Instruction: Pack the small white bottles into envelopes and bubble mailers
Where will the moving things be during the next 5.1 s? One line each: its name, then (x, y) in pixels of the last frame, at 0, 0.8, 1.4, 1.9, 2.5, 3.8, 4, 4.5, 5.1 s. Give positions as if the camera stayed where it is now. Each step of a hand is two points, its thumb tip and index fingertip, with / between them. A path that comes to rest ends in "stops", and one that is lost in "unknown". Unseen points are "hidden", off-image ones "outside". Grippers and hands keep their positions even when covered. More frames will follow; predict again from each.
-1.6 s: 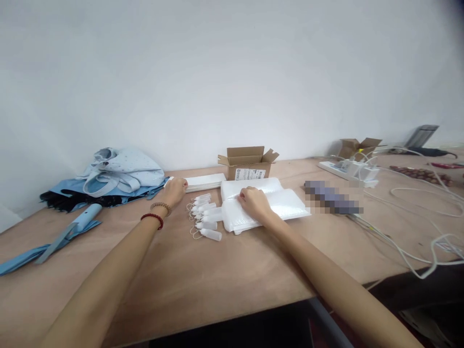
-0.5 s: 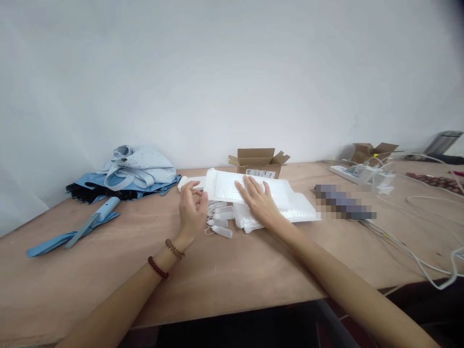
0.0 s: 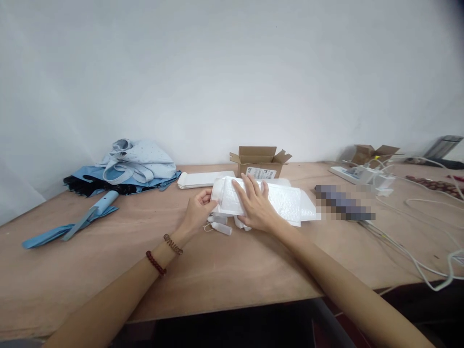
white bubble mailer: (255, 199) (263, 190) (265, 189) (265, 190) (265, 192) (259, 195) (262, 192) (266, 190) (265, 191)
left hand: (221, 201)/(220, 195) (216, 205)/(214, 205) (214, 212)/(213, 212) (212, 204)/(211, 207) (202, 187)/(200, 191) (219, 197)/(218, 199) (219, 197)/(221, 196) (216, 217)/(214, 218) (208, 194)/(207, 196)
right hand: (239, 212)/(234, 182) (247, 196)/(245, 180) (249, 195)/(247, 181) (248, 197)/(247, 183) (247, 198)/(245, 185) (241, 203)/(238, 189) (245, 199)/(241, 186) (250, 195)/(247, 183) (248, 196)/(246, 184)

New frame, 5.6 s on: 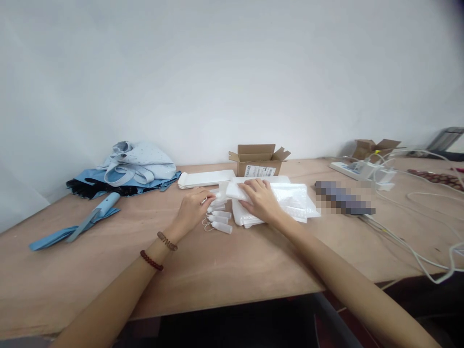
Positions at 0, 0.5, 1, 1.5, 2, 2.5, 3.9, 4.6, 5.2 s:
white bubble mailer: (261, 193) (260, 192) (259, 192) (256, 195) (252, 198) (266, 189) (261, 192) (253, 196) (248, 199)
left hand: (215, 198)/(217, 199) (207, 189)/(205, 190) (210, 191)/(206, 191) (211, 190)/(207, 189) (219, 200)/(218, 199) (205, 191)/(202, 196) (193, 180)/(191, 182) (210, 190)/(205, 187) (221, 203)/(223, 197)
right hand: (241, 198)/(238, 186) (241, 196)/(240, 184) (240, 197)/(239, 185) (238, 199)/(236, 186) (235, 205)/(232, 189) (253, 187)/(254, 171) (245, 197)/(241, 181) (239, 202)/(236, 186) (237, 208)/(231, 190)

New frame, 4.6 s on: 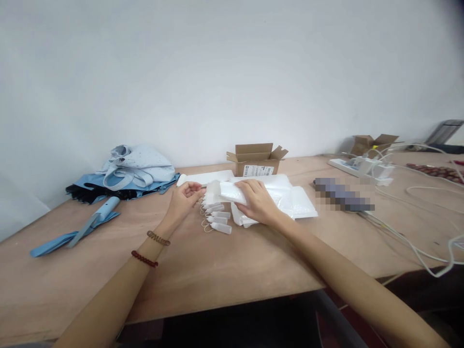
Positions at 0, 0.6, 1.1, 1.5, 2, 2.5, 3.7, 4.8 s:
white bubble mailer: (252, 196) (245, 200) (242, 204) (243, 195) (242, 197) (249, 195) (259, 191) (268, 180)
left hand: (208, 191)/(203, 189) (219, 204)/(221, 198) (222, 199)/(222, 196) (227, 207)/(225, 196) (228, 206)/(224, 204) (213, 191)/(213, 207) (226, 208)/(231, 195) (240, 180)/(234, 182)
right hand: (238, 202)/(234, 187) (235, 208)/(229, 191) (230, 215)/(223, 195) (241, 203)/(231, 188) (238, 208)/(225, 193) (238, 201)/(228, 198) (232, 202)/(231, 200) (256, 183)/(257, 178)

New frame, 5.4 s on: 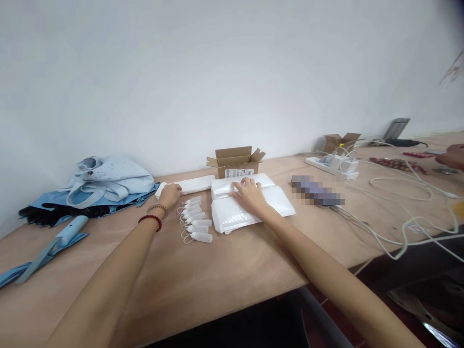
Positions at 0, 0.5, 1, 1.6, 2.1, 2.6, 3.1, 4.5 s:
white bubble mailer: (187, 186) (189, 186) (183, 180) (216, 189) (230, 201) (233, 197) (241, 195) (237, 202)
left hand: (181, 192)/(183, 192) (174, 186)/(176, 185) (183, 198)/(184, 193) (178, 195)/(177, 188) (202, 210)/(203, 204) (192, 205)/(190, 213) (189, 234)/(189, 232) (196, 211)/(200, 206)
right hand: (231, 193)/(234, 186) (227, 193)/(230, 183) (220, 199)/(211, 183) (230, 198)/(213, 186) (214, 221)/(205, 190) (225, 205)/(215, 186) (231, 200)/(222, 187) (222, 210)/(215, 196)

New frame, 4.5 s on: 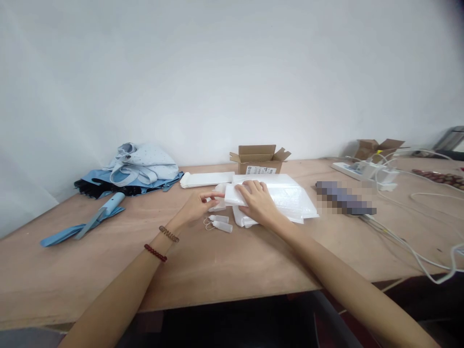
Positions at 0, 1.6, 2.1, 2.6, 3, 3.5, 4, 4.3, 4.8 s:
white bubble mailer: (261, 196) (259, 195) (262, 188) (249, 204) (249, 194) (249, 202) (262, 196) (263, 181) (267, 191)
left hand: (219, 200)/(222, 196) (217, 198)/(218, 196) (203, 183)/(205, 183) (228, 208)/(225, 202) (226, 201)/(224, 201) (227, 203)/(226, 200) (224, 201)/(227, 192) (233, 188)/(234, 190) (243, 203)/(241, 207)
right hand: (243, 202)/(237, 188) (242, 201)/(237, 187) (249, 192)/(246, 177) (235, 214)/(226, 199) (243, 202)/(235, 185) (234, 205)/(223, 198) (241, 197)/(237, 200) (250, 183)/(248, 174) (252, 189)/(254, 193)

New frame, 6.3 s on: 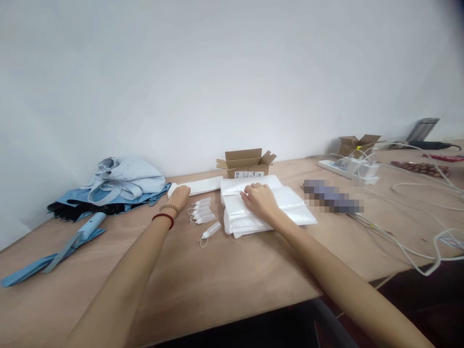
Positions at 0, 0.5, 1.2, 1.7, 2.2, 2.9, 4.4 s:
white bubble mailer: (197, 187) (196, 185) (189, 178) (191, 184) (212, 188) (240, 210) (249, 199)
left hand: (186, 192)/(188, 195) (183, 190)/(185, 193) (173, 191)/(175, 191) (175, 193)/(177, 190) (188, 194)/(189, 192) (212, 204)/(215, 200) (195, 220)/(195, 221)
right hand: (243, 191)/(247, 196) (242, 192)/(246, 196) (233, 197)/(227, 189) (233, 198)/(223, 183) (245, 195)/(227, 191) (223, 229)/(215, 193) (232, 202)/(233, 189)

